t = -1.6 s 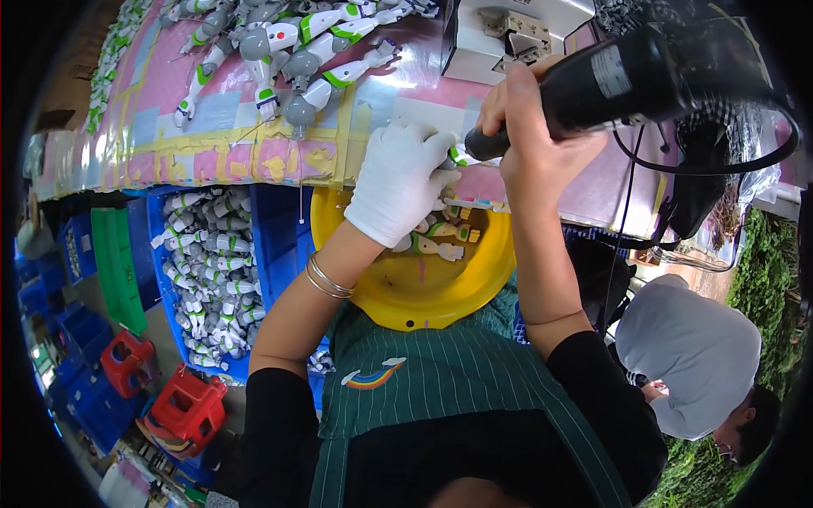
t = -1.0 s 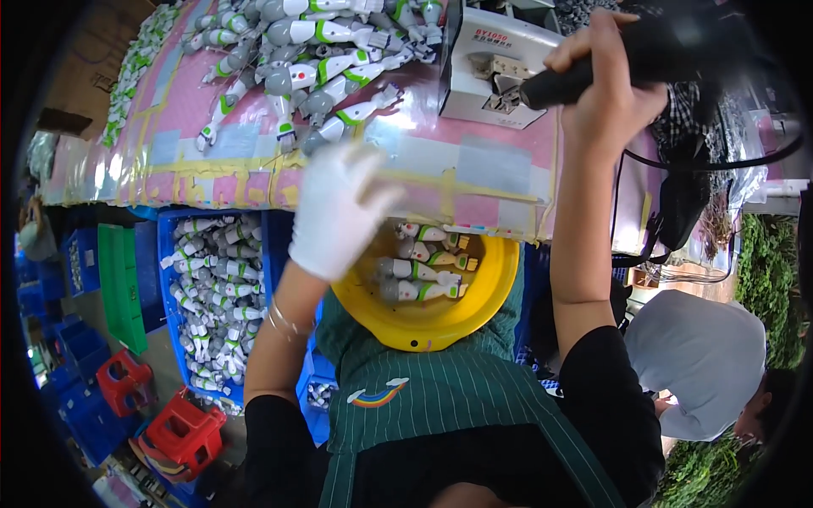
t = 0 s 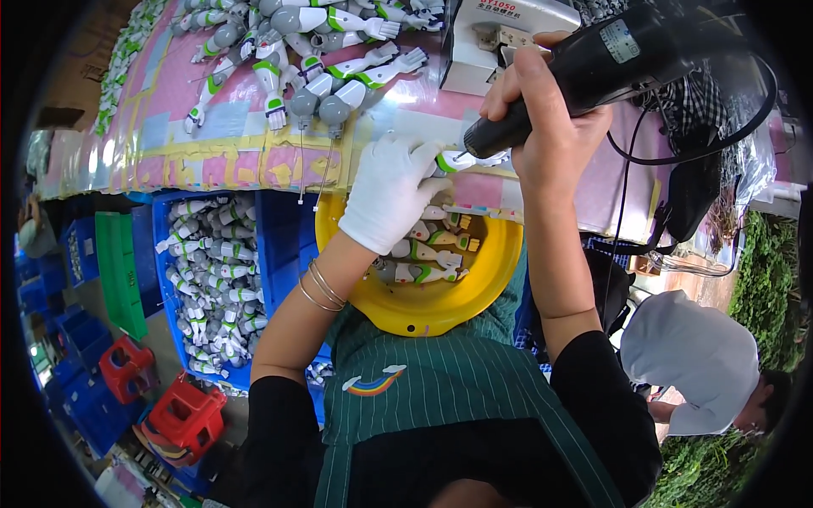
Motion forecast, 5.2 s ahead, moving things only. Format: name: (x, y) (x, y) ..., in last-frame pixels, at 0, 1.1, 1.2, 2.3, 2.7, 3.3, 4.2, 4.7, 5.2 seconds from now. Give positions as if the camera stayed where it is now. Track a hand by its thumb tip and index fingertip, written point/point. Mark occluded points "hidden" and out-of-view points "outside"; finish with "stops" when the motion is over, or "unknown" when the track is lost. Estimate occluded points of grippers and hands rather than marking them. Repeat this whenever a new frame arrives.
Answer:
black electric screwdriver: (578, 76) (551, 93) (552, 94) (585, 66) (562, 95) (559, 109) (630, 7) (589, 62) (567, 87)
white and green toy arm: (447, 161) (444, 157) (443, 159) (433, 256) (433, 256) (433, 256) hidden hidden hidden
white and green toy arm: (367, 81) (367, 81) (367, 81) (447, 163) (448, 160) (449, 163) (429, 255) stops
white and green toy arm: (338, 74) (338, 74) (338, 74) (338, 74) (338, 74) (338, 74) (339, 78) (445, 160) (452, 165)
left hand: (442, 183)/(440, 151) (444, 176)/(436, 153) (442, 177)/(433, 156) (438, 182)/(441, 149) (445, 180)/(443, 149) (442, 181)/(443, 150) (342, 97)/(332, 66) (434, 181)/(439, 150) (448, 183)/(447, 151)
right hand: (521, 55)/(530, 36) (496, 72)/(505, 69) (494, 73)/(504, 66) (530, 44)/(541, 27) (502, 76)/(517, 58) (499, 88)/(513, 72) outside (551, 24)/(555, 11) (510, 68)/(521, 50)

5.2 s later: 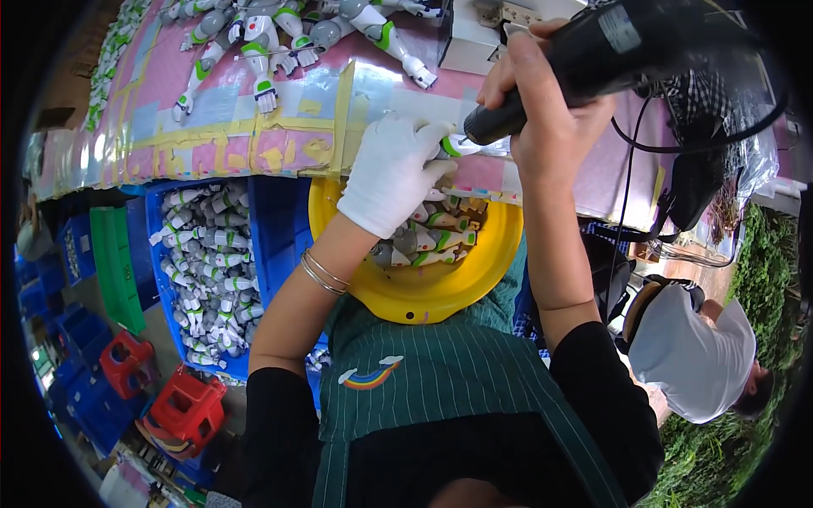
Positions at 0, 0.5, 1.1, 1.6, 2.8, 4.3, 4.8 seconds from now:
black electric screwdriver: (578, 66) (573, 87) (549, 81) (628, 82) (659, 13) (562, 72) (548, 55)
white and green toy arm: (385, 36) (385, 36) (385, 36) (385, 36) (431, 143) (445, 138) (435, 133)
left hand: (448, 165)/(447, 132) (454, 162)/(445, 137) (437, 176)/(433, 144) (400, 109)/(400, 75) (429, 164)/(426, 128) (441, 154)/(435, 131) (430, 154)/(424, 134)
right hand: (518, 44)/(529, 26) (504, 70)/(515, 52) (479, 70)/(508, 56) (575, 50)/(592, 46) outside (495, 54)/(508, 32) (494, 30)/(505, 26)

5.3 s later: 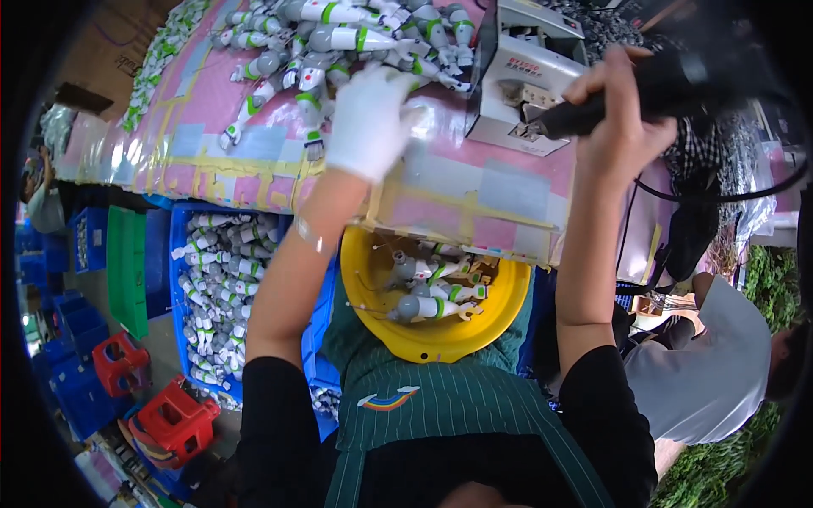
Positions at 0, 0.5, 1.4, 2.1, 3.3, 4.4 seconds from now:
black electric screwdriver: (622, 99) (604, 85) (565, 164) (557, 146) (597, 94) (573, 152)
white and green toy arm: (400, 84) (405, 176) (465, 198) (464, 185) hidden hidden
white and green toy arm: (362, 41) (362, 41) (362, 41) (362, 41) (449, 178) (466, 199)
left hand: (418, 123)/(407, 100) (399, 192)/(402, 163) (469, 209)/(464, 190) (463, 197)/(462, 184) (441, 196)/(450, 168) (459, 212)/(459, 188)
right hand: (604, 55)/(610, 46) (578, 46)/(587, 50) (520, 146)/(535, 127) (521, 123)/(521, 122) (595, 34)/(597, 45) (509, 136)/(535, 117)

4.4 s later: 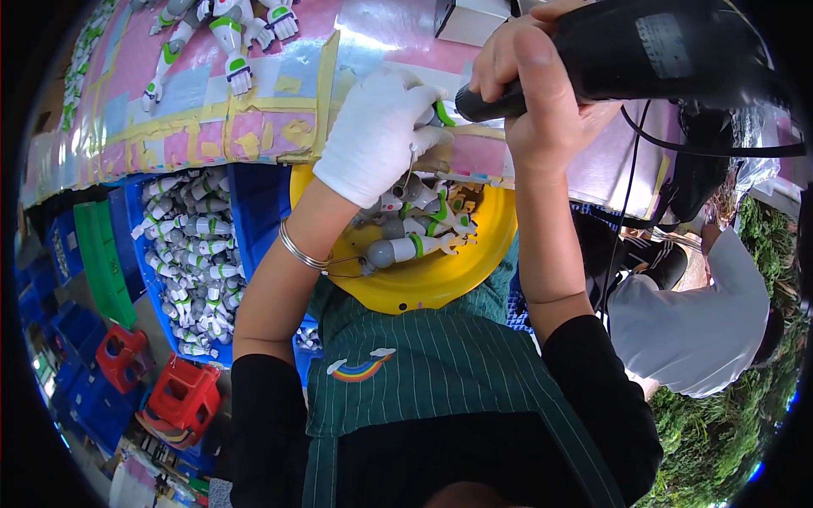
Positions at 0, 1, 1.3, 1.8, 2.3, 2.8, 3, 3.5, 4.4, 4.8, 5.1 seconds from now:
black electric screwdriver: (603, 61) (656, 113) (693, 96) outside (650, 51) (645, 69) (611, 57) (601, 97) (697, 80) outside (624, 29)
white and green toy arm: (442, 114) (412, 226) (410, 223) (410, 223) (410, 223) (410, 223) (410, 223) (410, 223) hidden hidden hidden
white and green toy arm: outside outside outside (281, 5) (431, 86) (442, 120) (441, 118) (445, 121) (423, 207) stops
white and green toy arm: hidden hidden hidden hidden (359, 70) (359, 70) (359, 70) (359, 70) (359, 70) (372, 102) (442, 127)
left hand: (433, 130)/(432, 101) (415, 254)/(413, 211) (320, 157)/(329, 117) (270, 13)/outside (431, 110)/(432, 73) (444, 141)/(435, 107) (439, 136)/(436, 102) (444, 141)/(432, 114) (432, 175)/(412, 133) (366, 126)/(366, 82) (432, 146)/(445, 108)
right hand: (507, 26)/(542, 7) (678, 69)/(665, 55) (674, 43)/(674, 21) outside outside (568, 13)/(592, 1) (534, 15)/(556, 5) (536, 74)/(547, 28) (649, 8)/outside outside outside

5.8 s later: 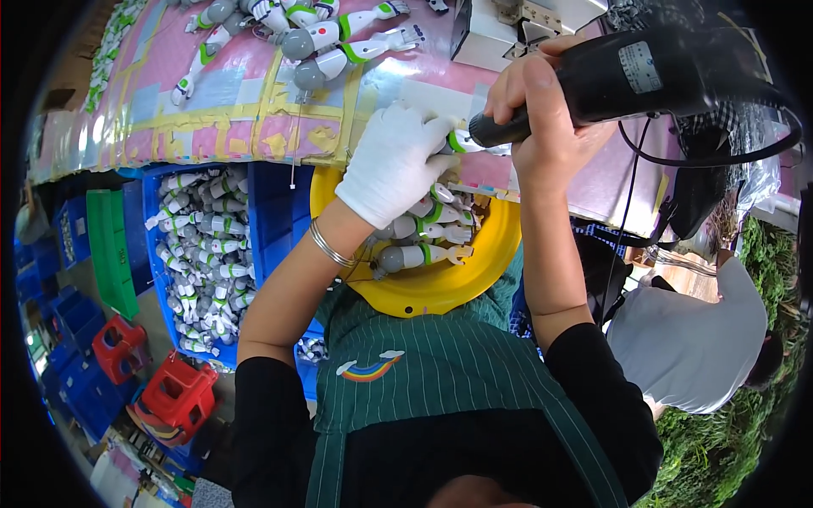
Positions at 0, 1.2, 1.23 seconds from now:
black electric screwdriver: (594, 86) (666, 103) (674, 102)
white and green toy arm: (456, 141) (435, 239) (432, 236)
left hand: (447, 159)/(452, 126) (430, 240)/(432, 205) (423, 263)/(430, 226)
right hand: (527, 63)/(538, 42) (640, 59)/(632, 28) (659, 62)/(650, 31)

